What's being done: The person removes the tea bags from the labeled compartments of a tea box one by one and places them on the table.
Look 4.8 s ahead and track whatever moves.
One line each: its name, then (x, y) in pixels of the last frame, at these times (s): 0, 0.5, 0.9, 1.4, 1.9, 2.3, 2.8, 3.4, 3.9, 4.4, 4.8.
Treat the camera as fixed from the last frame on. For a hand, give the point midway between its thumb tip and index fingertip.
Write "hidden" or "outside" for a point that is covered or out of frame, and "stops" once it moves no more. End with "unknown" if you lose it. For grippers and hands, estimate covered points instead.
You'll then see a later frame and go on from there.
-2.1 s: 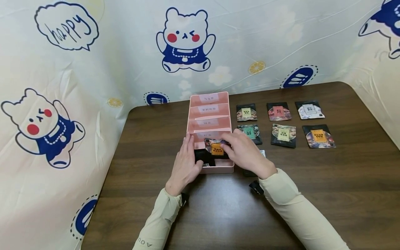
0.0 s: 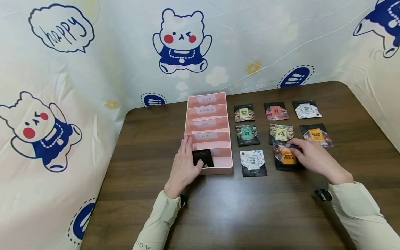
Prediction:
orange-label tea bag: (288, 158) (287, 160) (288, 162) (288, 166) stops
right hand: (284, 147) (284, 150) (284, 151) (285, 152) (281, 149) (256, 143) (211, 153) (200, 155) (198, 156) (200, 156) (208, 150)

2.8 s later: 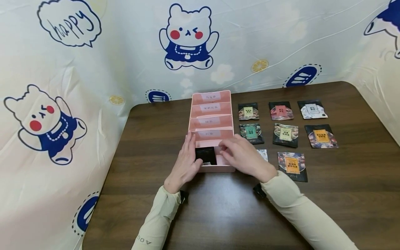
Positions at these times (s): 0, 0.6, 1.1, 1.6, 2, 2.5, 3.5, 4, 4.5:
black tea bag with barcode: (206, 156) (205, 156) (205, 157) (205, 157) (211, 156) (222, 142) (313, 160) (327, 165) (330, 167)
right hand: (215, 151) (203, 152) (202, 154) (204, 154) (212, 148) (226, 133) (318, 148) (330, 151) (332, 154)

